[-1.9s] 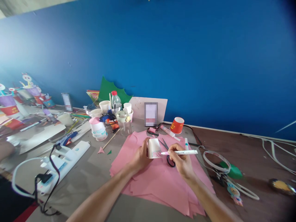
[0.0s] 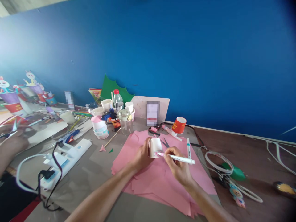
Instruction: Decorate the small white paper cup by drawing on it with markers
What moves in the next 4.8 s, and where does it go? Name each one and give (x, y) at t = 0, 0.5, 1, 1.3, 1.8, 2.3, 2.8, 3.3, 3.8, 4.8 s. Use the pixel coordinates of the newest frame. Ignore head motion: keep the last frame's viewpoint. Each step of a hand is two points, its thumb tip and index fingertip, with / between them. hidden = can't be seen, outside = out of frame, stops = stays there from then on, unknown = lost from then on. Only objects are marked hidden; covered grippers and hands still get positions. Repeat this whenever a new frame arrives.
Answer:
left hand: (157, 153)/(153, 140) (157, 153)/(152, 139) (156, 153)/(151, 138) (157, 153)/(152, 139) (157, 152)/(152, 139) (155, 152)/(152, 139) (157, 153)/(152, 139) (157, 156)/(151, 137) (159, 163)/(154, 136) (160, 161)/(153, 135)
right hand: (165, 153)/(166, 158) (165, 153)/(165, 157) (167, 152)/(169, 158) (165, 153)/(166, 158) (167, 154)/(168, 159) (163, 156)/(163, 160) (167, 152)/(166, 155) (168, 145)/(169, 141) (163, 149)/(167, 141) (169, 147)/(169, 139)

